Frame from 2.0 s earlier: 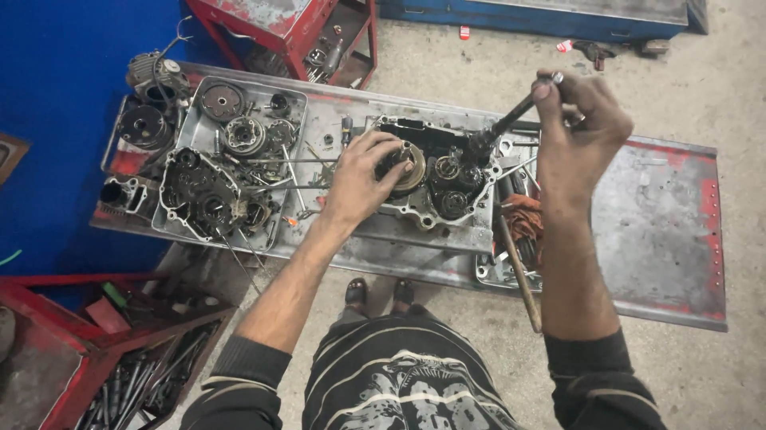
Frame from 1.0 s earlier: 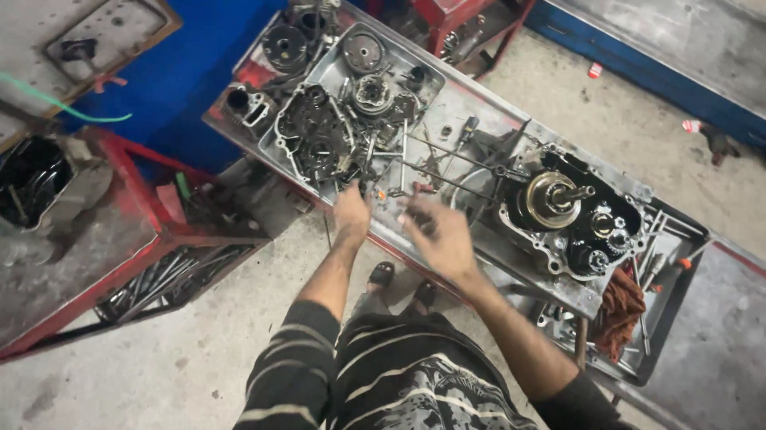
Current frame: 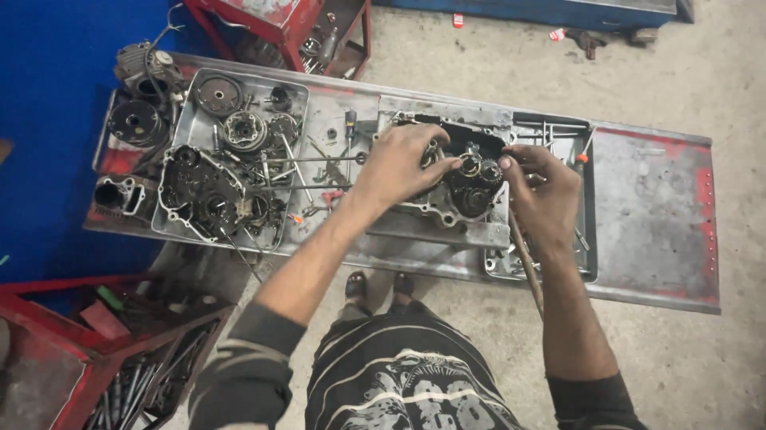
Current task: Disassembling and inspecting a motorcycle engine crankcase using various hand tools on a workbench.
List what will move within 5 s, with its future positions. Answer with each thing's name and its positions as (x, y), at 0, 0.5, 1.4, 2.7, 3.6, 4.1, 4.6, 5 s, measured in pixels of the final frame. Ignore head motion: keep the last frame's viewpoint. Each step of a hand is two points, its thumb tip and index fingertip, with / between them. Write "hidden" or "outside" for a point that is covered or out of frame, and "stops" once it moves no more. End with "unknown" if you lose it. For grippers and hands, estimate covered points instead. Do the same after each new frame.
crankshaft with round flywheel webs: (429, 155) (423, 167) (424, 162) (211, 112) (216, 102) (201, 106) (209, 116) (209, 116)
left hand: (454, 161)/(445, 135) (455, 147)/(438, 146) (452, 147)/(434, 142) (162, 84)/(176, 99) (187, 100)/(186, 115) (192, 107)/(198, 109) (398, 131)/(401, 109) (466, 200)/(473, 149)
right hand: (505, 159)/(508, 152) (451, 196)/(460, 173) (485, 196)/(459, 182) (208, 102)/(211, 100) (205, 192)/(204, 194) (220, 206)/(220, 209) (420, 154)/(424, 143) (492, 172)/(498, 151)

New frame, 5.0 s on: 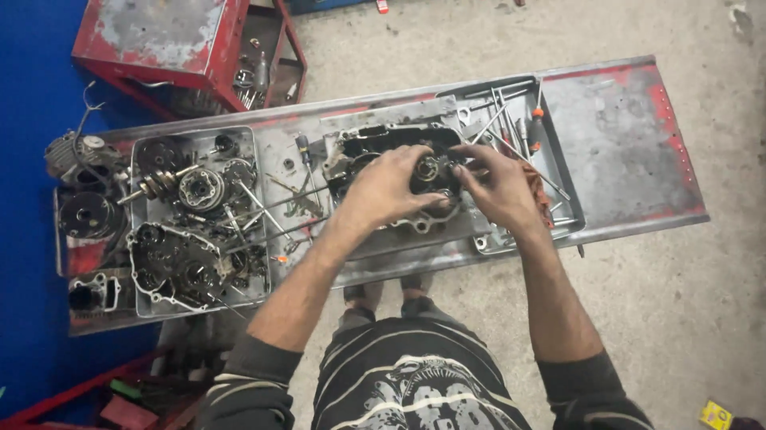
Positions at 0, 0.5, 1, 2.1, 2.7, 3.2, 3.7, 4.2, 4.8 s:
left hand: (436, 208)/(427, 154) (466, 231)/(429, 159) (463, 225)/(427, 157) (464, 230)/(423, 155) (460, 231)/(421, 164) (458, 230)/(420, 163) (457, 230)/(419, 162) (457, 231)/(427, 163) (450, 223)/(429, 158)
right hand: (453, 172)/(452, 149) (456, 189)/(434, 154) (460, 196)/(440, 168) stops

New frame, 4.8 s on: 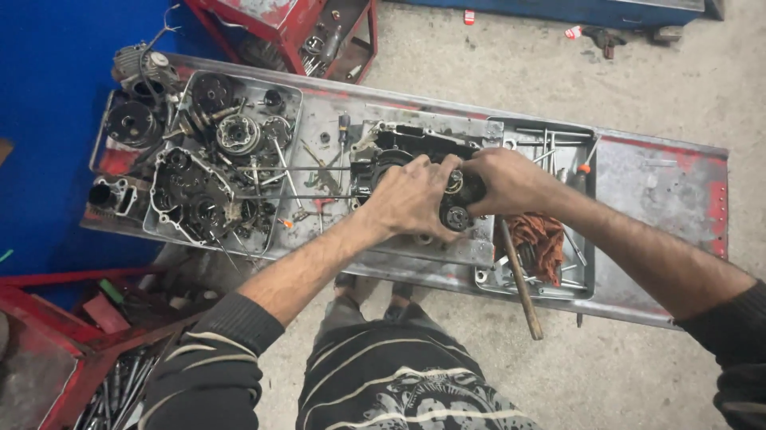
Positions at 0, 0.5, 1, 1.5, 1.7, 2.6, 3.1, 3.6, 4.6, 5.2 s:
transmission gear cluster: (458, 196) (461, 191) (460, 197) (457, 199) (458, 198) (479, 199) (491, 200) stops
left hand: (454, 240)/(456, 171) (457, 239)/(460, 171) (453, 241)/(457, 173) (455, 242)/(456, 174) (454, 244)/(457, 173) (453, 244)/(491, 186) (460, 237)/(495, 162) (482, 240)/(501, 160) (499, 193)/(477, 182) (527, 182)/(489, 171)
right hand: (472, 214)/(470, 185) (474, 212)/(469, 183) (476, 221)/(476, 192) (473, 220)/(474, 192) (476, 220)/(472, 187) (476, 206)/(473, 209) (479, 206)/(479, 203) (475, 210)/(471, 196) (476, 206)/(472, 196) (481, 209)/(478, 203)

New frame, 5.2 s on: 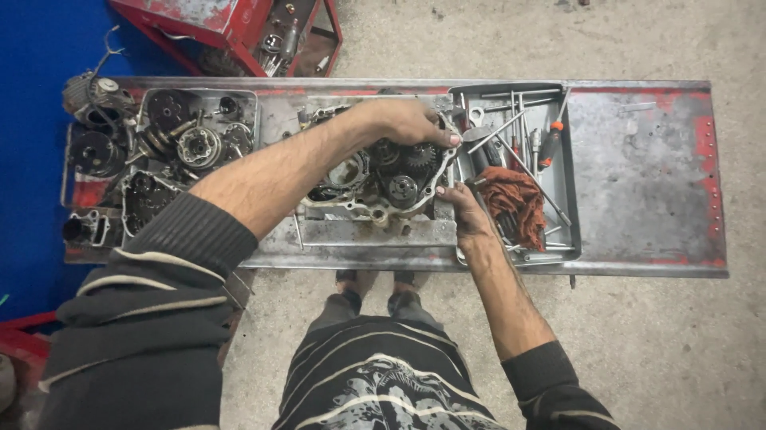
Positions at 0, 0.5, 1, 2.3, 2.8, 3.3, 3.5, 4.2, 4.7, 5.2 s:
transmission gear cluster: (403, 168) (403, 168) (403, 168) (403, 168) (403, 168) (403, 168) (403, 168) (399, 194) (403, 193) (396, 184)
open crankcase half with long studs: (379, 164) (388, 173) (384, 174) (406, 215) (404, 210) (383, 173) (385, 172) (376, 171) stops
left hand: (463, 154)/(431, 148) (457, 163)/(443, 160) (278, 198)/(282, 149) (292, 224)/(313, 192) (292, 228)/(314, 194) (285, 204)/(297, 166) (291, 204)/(298, 163) (416, 242)/(384, 147) (428, 239)/(405, 143) (421, 221)/(394, 131)
right hand: (435, 188)/(433, 182) (488, 181)/(477, 184) (461, 156)/(453, 176) (494, 208)/(474, 216) (491, 213)/(472, 225) (460, 154)/(449, 181) (454, 153)/(449, 188) (406, 207)/(419, 148) (432, 215)/(429, 182) (418, 208)/(413, 175)

